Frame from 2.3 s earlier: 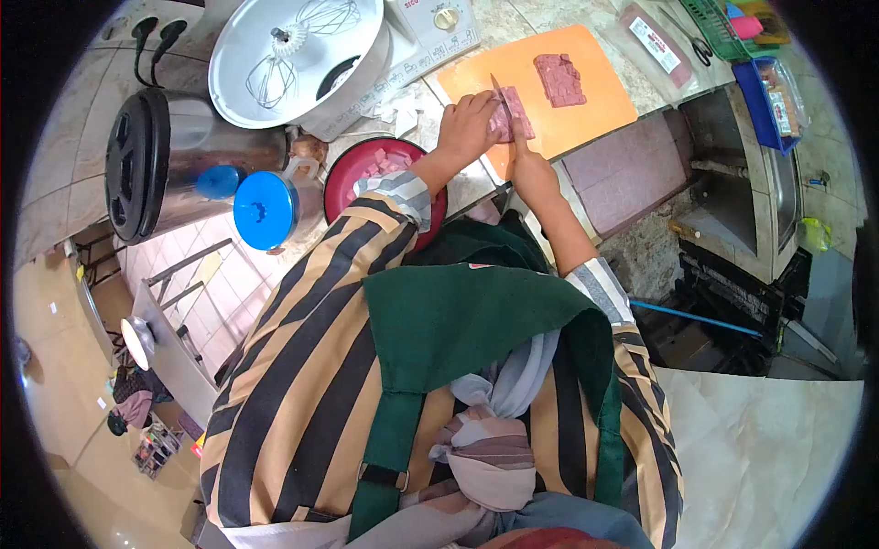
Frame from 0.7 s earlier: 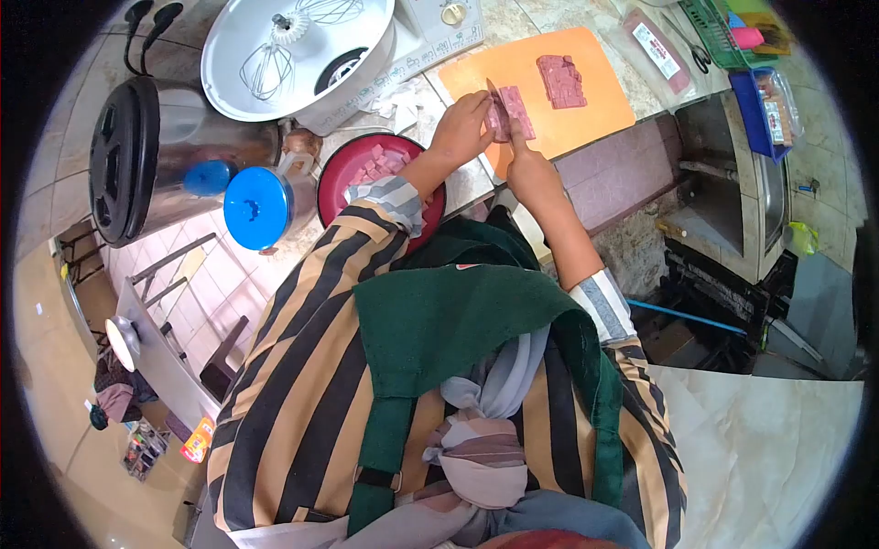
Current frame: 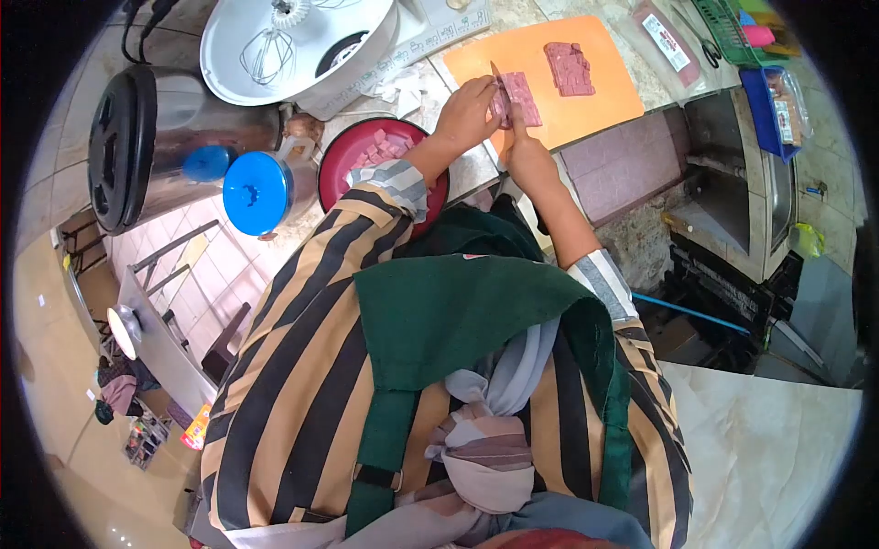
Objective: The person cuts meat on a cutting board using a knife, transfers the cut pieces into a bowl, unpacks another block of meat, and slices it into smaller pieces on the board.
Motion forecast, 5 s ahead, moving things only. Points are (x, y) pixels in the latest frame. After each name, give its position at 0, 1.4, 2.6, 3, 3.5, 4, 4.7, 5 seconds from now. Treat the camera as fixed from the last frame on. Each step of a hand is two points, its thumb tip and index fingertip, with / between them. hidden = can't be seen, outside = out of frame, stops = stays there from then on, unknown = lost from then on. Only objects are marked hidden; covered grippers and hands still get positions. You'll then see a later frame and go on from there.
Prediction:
kitchen knife with black handle: (507, 102) (537, 98) (527, 99) (526, 98) (525, 102) (528, 119) (536, 168) (538, 202)
left hand: (498, 116)/(496, 85) (518, 118)/(518, 87) (518, 117)/(517, 86) (519, 118)/(518, 86) (517, 117)/(515, 85) (515, 117)/(514, 86) (515, 120)/(517, 86) (504, 109)/(541, 85)
right hand: (513, 143)/(517, 105) (550, 144)/(553, 102) (536, 139)/(539, 96) (535, 144)/(539, 100) (531, 155)/(540, 104) (530, 177)/(542, 128) (537, 218)/(550, 169) (539, 244)/(548, 196)

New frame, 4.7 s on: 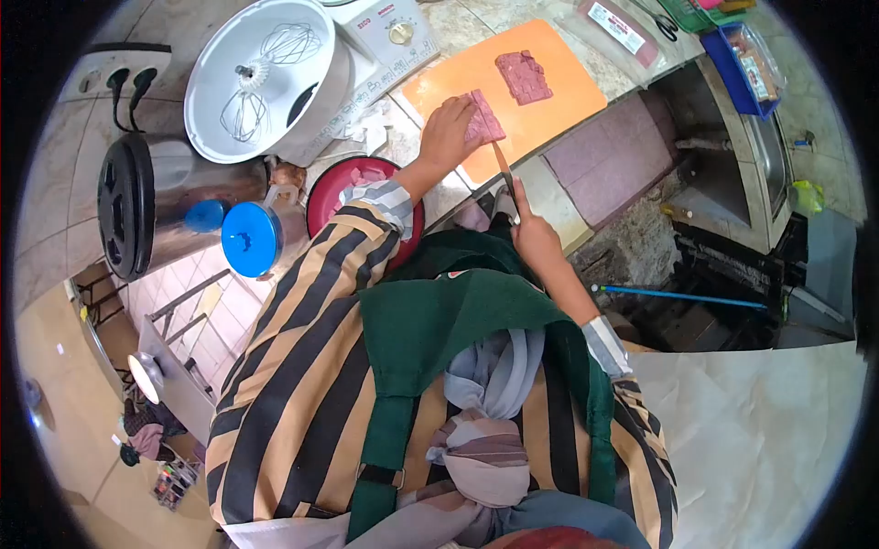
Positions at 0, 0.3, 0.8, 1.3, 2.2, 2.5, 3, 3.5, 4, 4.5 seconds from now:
kitchen knife with black handle: (508, 181) (515, 214) (481, 211) (487, 195) (471, 217) (473, 219) (473, 212) (469, 200) (477, 181) (524, 152)
left hand: (481, 138)/(476, 105) (467, 129)/(498, 99) (451, 118)/(495, 108) (453, 123)/(487, 106) (452, 125)/(492, 105) (453, 124)/(492, 105) (453, 126)/(493, 105) (453, 125)/(493, 104) (453, 128)/(490, 104) (471, 146)/(462, 108)
right hand: (518, 229)/(522, 179) (522, 255)/(524, 206) (486, 244)/(487, 197) (489, 223)/(490, 176) (473, 245)/(470, 232) (481, 252)/(473, 236) (476, 246)/(471, 231) (466, 224)/(462, 213) (471, 196)/(470, 181) (532, 175)/(525, 166)

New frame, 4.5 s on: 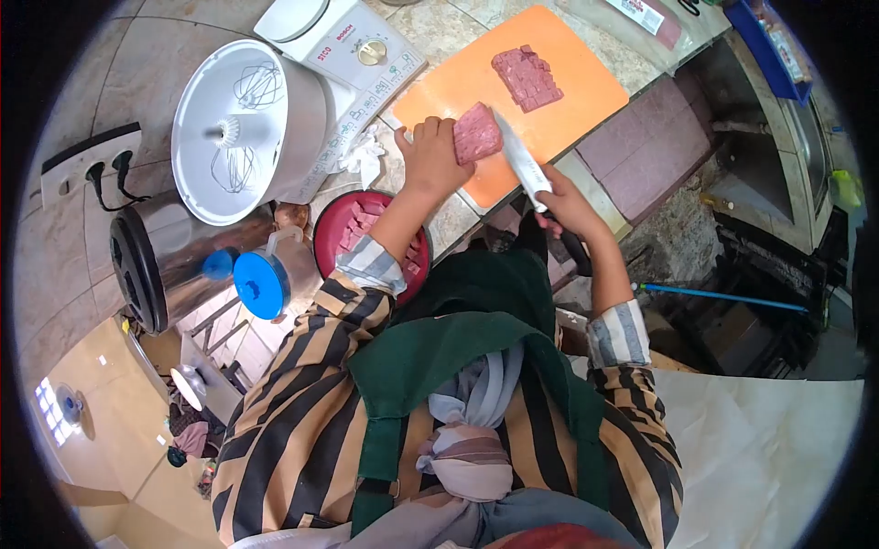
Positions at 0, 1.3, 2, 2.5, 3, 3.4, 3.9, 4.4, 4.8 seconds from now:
kitchen knife with black handle: (526, 167) (512, 145) (507, 153) (512, 142) (495, 132) stops
left hand: (468, 165)/(453, 124) (494, 153)/(488, 110) (494, 153)/(488, 111) (445, 157)/(417, 111) (486, 151)/(479, 114) (486, 153)/(480, 115) unknown
right hand: (536, 195)/(529, 183) (524, 190)/(531, 173) (516, 197)/(521, 180) (524, 187)/(532, 175) (508, 177)/(518, 168) (506, 178)/(516, 171) (503, 172)/(512, 170) (501, 163)/(509, 161) (501, 165)/(508, 164)

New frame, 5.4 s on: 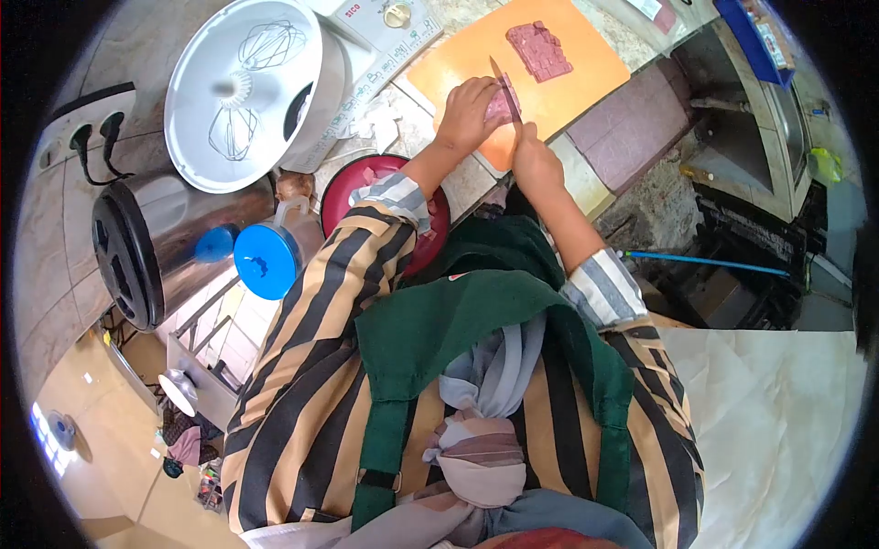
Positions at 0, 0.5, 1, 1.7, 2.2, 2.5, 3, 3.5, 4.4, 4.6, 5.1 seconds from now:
kitchen knife with black handle: (511, 104) (521, 99) (504, 102) (501, 100) (505, 117) (498, 97) (499, 98) (512, 100) (494, 103) stops
pink slab of meat: (496, 106) (492, 108) (487, 111) (486, 109) (486, 110) (487, 110) (485, 110) (484, 113) stops
left hand: (503, 116)/(498, 83) (507, 118)/(499, 84) (494, 119)/(490, 87) (492, 120)/(491, 88) (492, 121)/(491, 90) (494, 121)/(491, 90) (493, 121)/(491, 90) (495, 122)/(490, 91) (484, 125)/(482, 93) stops
right hand: (523, 141)/(528, 139) (531, 132)/(539, 134) (517, 132)/(527, 133) (516, 135)/(525, 127) (518, 158)/(522, 155) (512, 137)/(515, 132) (512, 137)/(516, 133) (526, 138)/(533, 138) (509, 138)/(514, 133) (504, 132)/(508, 127) (502, 138)/(506, 133)

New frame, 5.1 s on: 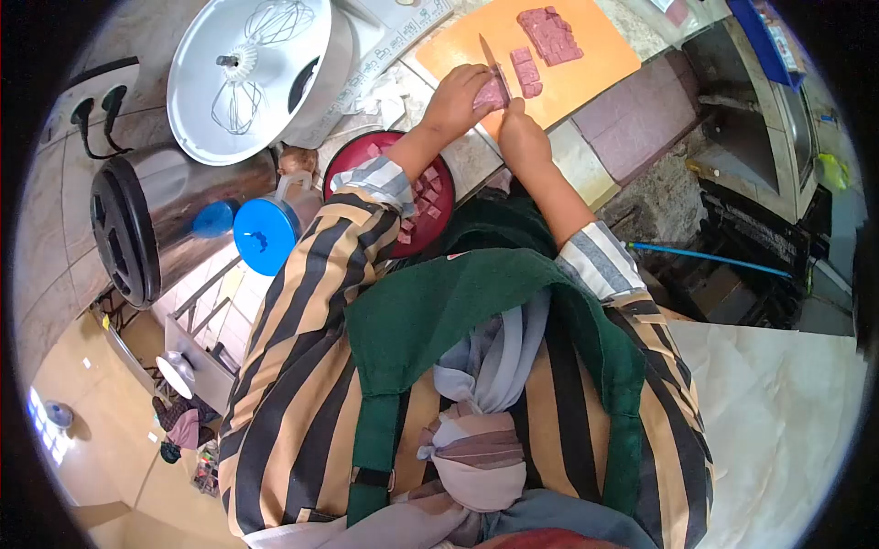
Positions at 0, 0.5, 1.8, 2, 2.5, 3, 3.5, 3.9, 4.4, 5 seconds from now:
kitchen knife with black handle: (499, 80) (496, 71) (503, 95) (509, 111) (502, 87) (492, 85) (492, 89) (492, 88) (491, 87) (503, 94)
right hand: (511, 119)/(514, 114) (507, 107)/(512, 103) (515, 135)/(520, 131) (522, 152)/(526, 149) (520, 126)/(524, 122) (509, 119)/(512, 116) (503, 128)/(509, 123) (504, 126)/(508, 122) (503, 126)/(508, 120) (522, 131)/(523, 127)

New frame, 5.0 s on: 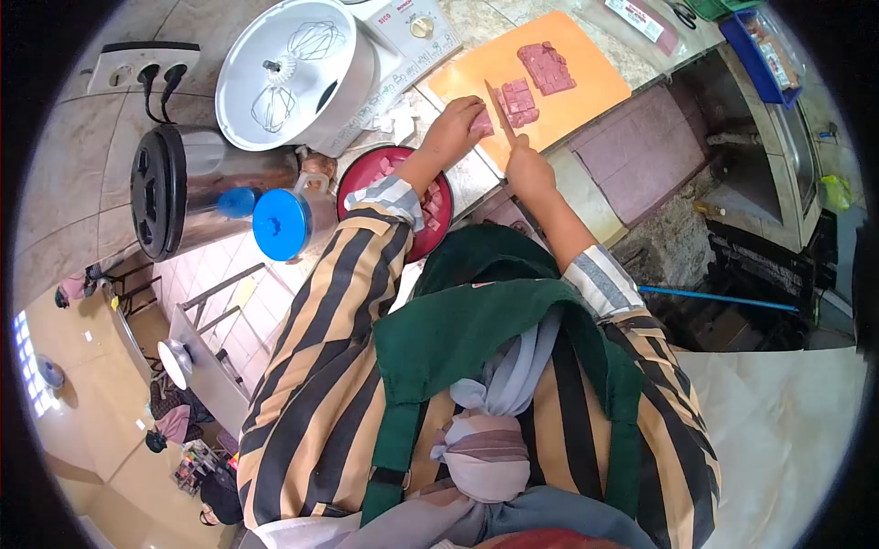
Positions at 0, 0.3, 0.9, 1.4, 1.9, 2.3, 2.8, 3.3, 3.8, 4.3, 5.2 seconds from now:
kitchen knife with black handle: (503, 119) (496, 113) (485, 117) (481, 107) (482, 110) (483, 110) (485, 122) (494, 138) (499, 148) (495, 120) (483, 121)
right hand: (518, 153)/(520, 150) (507, 142)/(517, 144) (500, 147)/(506, 145) (492, 137)/(501, 132) (499, 140)/(504, 134) (497, 143)/(503, 137) (499, 151)/(504, 149) (507, 171)/(513, 168) (512, 183)/(518, 180) (510, 151)/(519, 149) (502, 152)/(509, 149)

